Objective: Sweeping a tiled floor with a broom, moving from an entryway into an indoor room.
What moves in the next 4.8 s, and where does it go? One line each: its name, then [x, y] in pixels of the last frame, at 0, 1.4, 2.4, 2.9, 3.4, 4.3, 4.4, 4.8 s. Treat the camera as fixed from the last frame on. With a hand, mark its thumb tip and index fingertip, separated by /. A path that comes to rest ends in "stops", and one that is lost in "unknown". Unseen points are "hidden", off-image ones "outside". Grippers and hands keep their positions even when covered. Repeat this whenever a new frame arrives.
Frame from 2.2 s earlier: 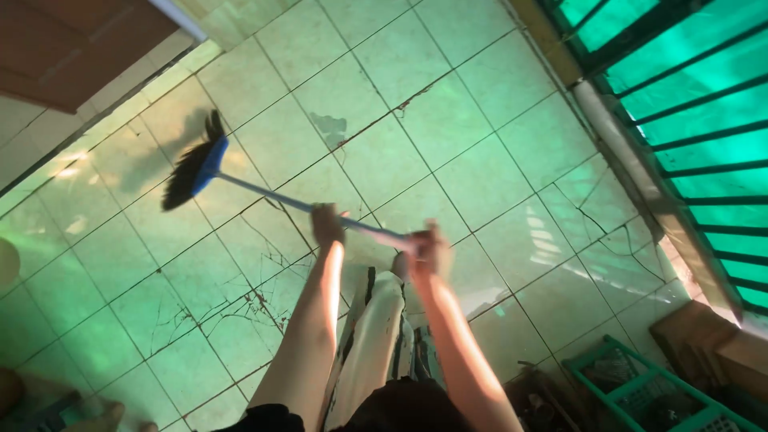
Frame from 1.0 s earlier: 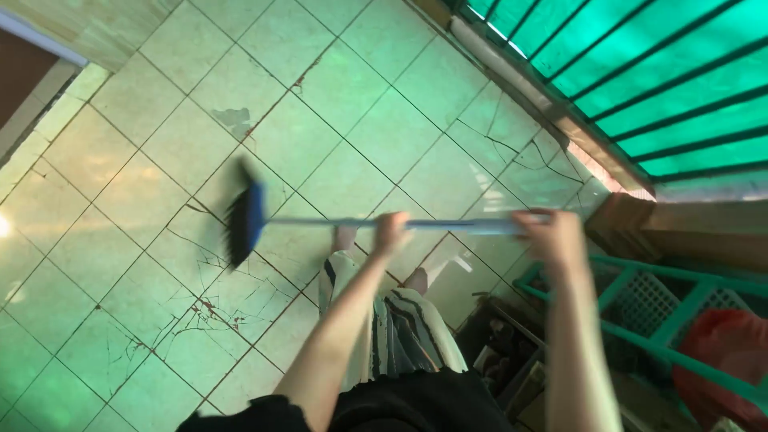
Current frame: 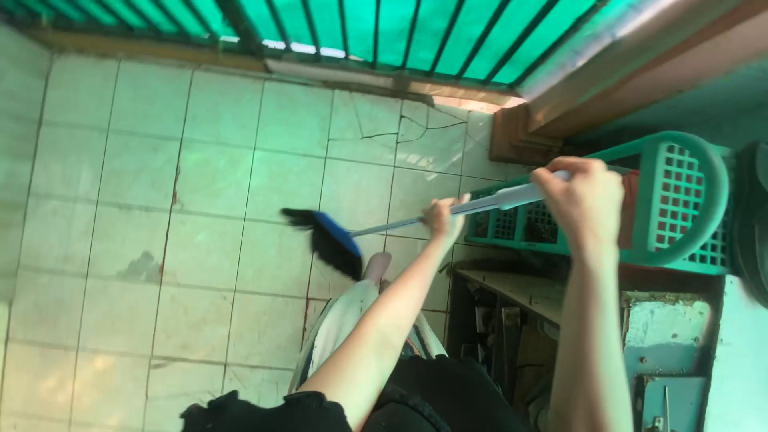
broom with blue head and pale handle: [414, 221] [521, 22] outside outside outside outside outside outside
left hand: [469, 196]/[457, 213] [530, 49]/[520, 59] [71, 269]/[77, 272] outside outside outside outside outside
right hand: [542, 174]/[549, 168] outside outside outside outside outside outside unknown

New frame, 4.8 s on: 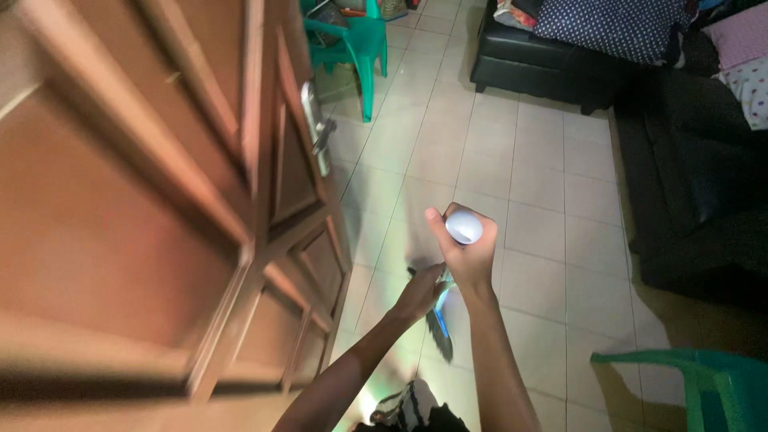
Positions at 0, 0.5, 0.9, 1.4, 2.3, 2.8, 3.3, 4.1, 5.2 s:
broom with blue head and pale handle: [445, 282] [517, 140] [514, 65] outside outside outside outside outside outside
left hand: [447, 278]/[454, 264] [513, 157]/[517, 149] [511, 95]/[506, 91] [511, 23]/[506, 22] outside outside outside outside outside
right hand: [431, 211]/[456, 241] [515, 57]/[529, 75] outside/[530, 6] outside outside outside outside outside outside

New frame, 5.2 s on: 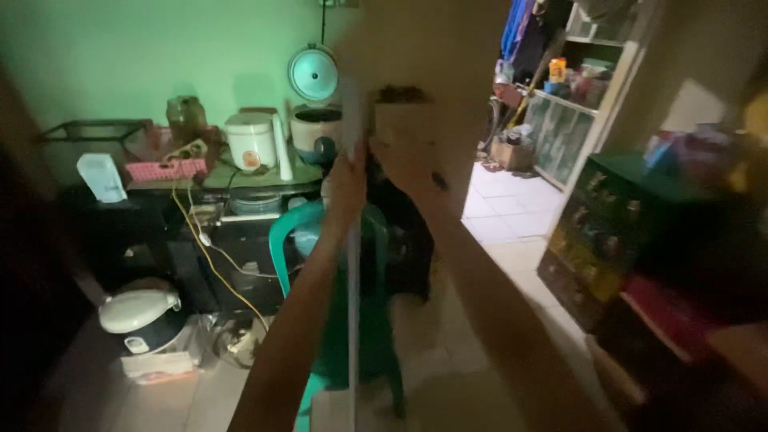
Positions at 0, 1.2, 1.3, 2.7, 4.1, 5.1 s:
broom with blue head and pale handle: [354, 312] [377, 108] [377, 110] [418, 317] [70, 348] [24, 300]
left hand: [367, 153]/[364, 153] [362, 22]/[356, 38] [361, 25]/[354, 40] [366, 253]/[348, 266] [118, 353]/[108, 349] [48, 334]/[58, 322]
right hand: [389, 167]/[398, 153] [343, 21]/outside [343, 23]/outside [374, 252]/[363, 258] [55, 267]/[62, 268] outside

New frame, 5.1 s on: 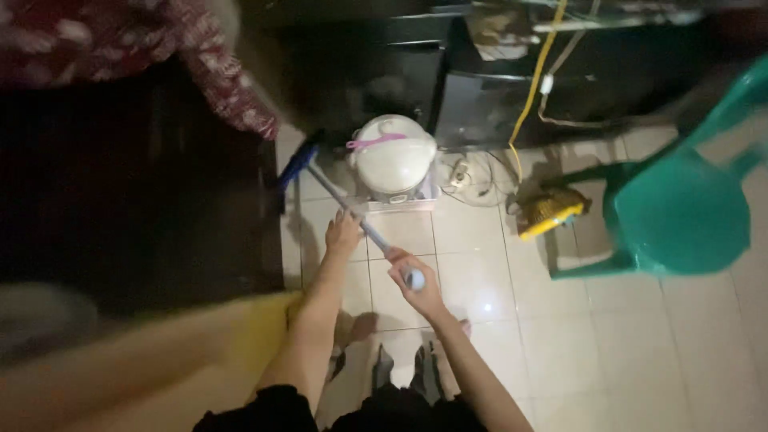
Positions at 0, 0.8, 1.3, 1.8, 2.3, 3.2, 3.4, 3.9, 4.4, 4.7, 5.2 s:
broom with blue head and pale handle: [348, 210] [398, 321] [335, 264] [425, 353] [341, 226] [365, 326] [356, 334] [382, 349] outside [400, 415] outside
left hand: [362, 232]/[360, 214] [429, 323]/[418, 324] [352, 273]/[353, 257] [461, 404]/[467, 394] [360, 236]/[363, 233] [406, 334]/[388, 341] [386, 361]/[369, 359] [401, 358]/[401, 334] outside outside/[409, 424] outside
right hand: [390, 269]/[394, 270] outside [368, 362]/[372, 353] outside [384, 290]/[386, 282] outside outside outside outside outside outside

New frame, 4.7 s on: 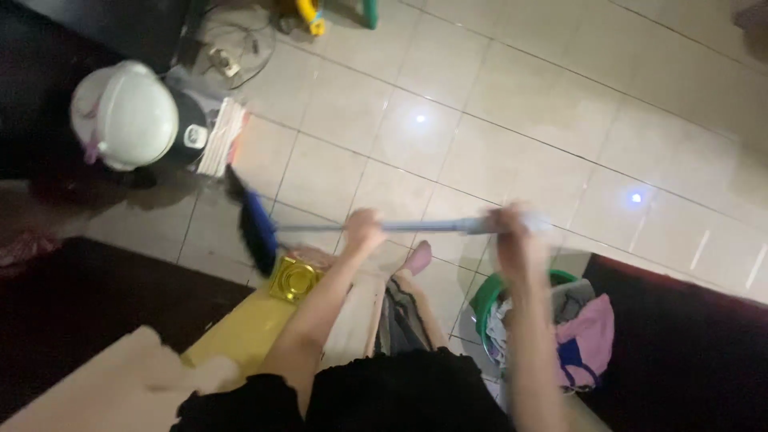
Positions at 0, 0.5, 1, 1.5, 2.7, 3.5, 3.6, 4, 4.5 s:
broom with blue head and pale handle: [354, 227] [428, 211] [373, 201] [463, 210] [521, 308] [549, 367] [581, 361] [603, 336] [422, 249]
left hand: [393, 231]/[385, 224] [438, 220]/[444, 213] [404, 218]/[399, 203] [481, 225]/[478, 223] [516, 299]/[515, 295] [539, 352]/[541, 346] [570, 348]/[569, 344] [598, 332]/[596, 329] [430, 255]/[431, 248]
right hand: [507, 217]/[501, 219] [542, 271]/[546, 281] [507, 270]/[510, 264] [578, 316]/[573, 313] outside outside outside outside [527, 329]/[529, 327]

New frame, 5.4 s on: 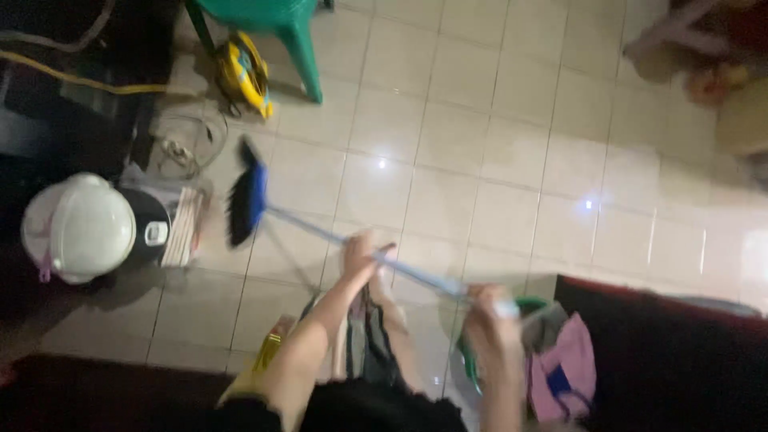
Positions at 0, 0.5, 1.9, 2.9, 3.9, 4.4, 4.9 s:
broom with blue head and pale handle: [348, 244] [401, 186] [481, 125] [574, 77] [593, 11] outside [576, 40]
left hand: [377, 251]/[371, 240] [425, 194]/[401, 183] [478, 177]/[474, 179] [545, 137]/[537, 139] [566, 75]/[549, 82] [451, 28]/[445, 27] [541, 109]/[532, 104]
right hand: [473, 297]/[469, 286] [522, 194]/[520, 198] [567, 149]/[560, 167] [697, 85]/[688, 99] outside outside outside

